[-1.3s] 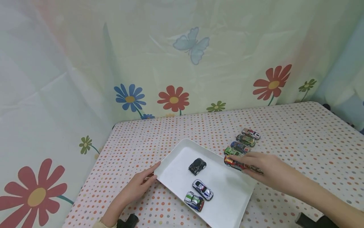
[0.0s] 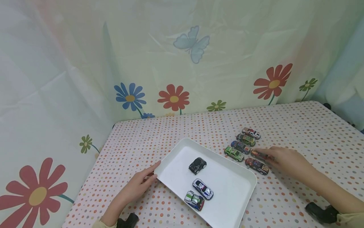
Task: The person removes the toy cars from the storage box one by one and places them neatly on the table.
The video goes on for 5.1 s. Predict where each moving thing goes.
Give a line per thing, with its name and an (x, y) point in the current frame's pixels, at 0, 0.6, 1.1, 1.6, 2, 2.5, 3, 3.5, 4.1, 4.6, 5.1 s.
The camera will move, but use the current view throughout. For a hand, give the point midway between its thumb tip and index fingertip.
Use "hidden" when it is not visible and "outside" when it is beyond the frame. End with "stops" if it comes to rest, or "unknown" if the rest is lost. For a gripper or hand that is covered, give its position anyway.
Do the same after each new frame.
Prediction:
white and blue toy police car: (203, 189) (203, 189) (203, 189) (203, 189) (201, 189) (199, 186) (209, 186) (242, 148) (270, 146) (268, 149) (267, 148)
right hand: (269, 157) (269, 156) (232, 175) (211, 194) (206, 193) (207, 192) (218, 186) (249, 152) (274, 145) (273, 149) (273, 146)

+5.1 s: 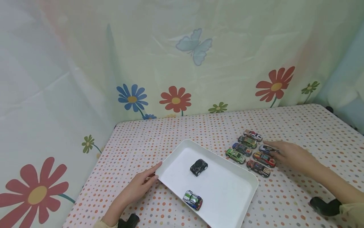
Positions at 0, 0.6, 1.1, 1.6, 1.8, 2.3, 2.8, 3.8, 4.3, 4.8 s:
silver, green and blue toy car: (193, 200) (193, 200) (192, 201) (191, 200) (190, 200) (190, 200) (198, 192) (270, 139) (274, 142) (273, 143)
right hand: (274, 148) (222, 173) (202, 203) (197, 204) (197, 204) (197, 203) (204, 193) (277, 141) (282, 143) (282, 143)

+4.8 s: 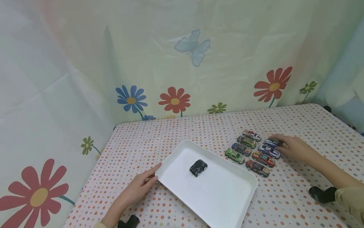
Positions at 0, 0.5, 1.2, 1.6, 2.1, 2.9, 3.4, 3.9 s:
black toy armored vehicle: (198, 168) (198, 168) (198, 168) (198, 168) (204, 170) (216, 170) (272, 164) (284, 177)
right hand: (281, 143) (249, 136) (210, 164) (210, 170) (212, 172) (223, 171) (279, 167) (292, 178)

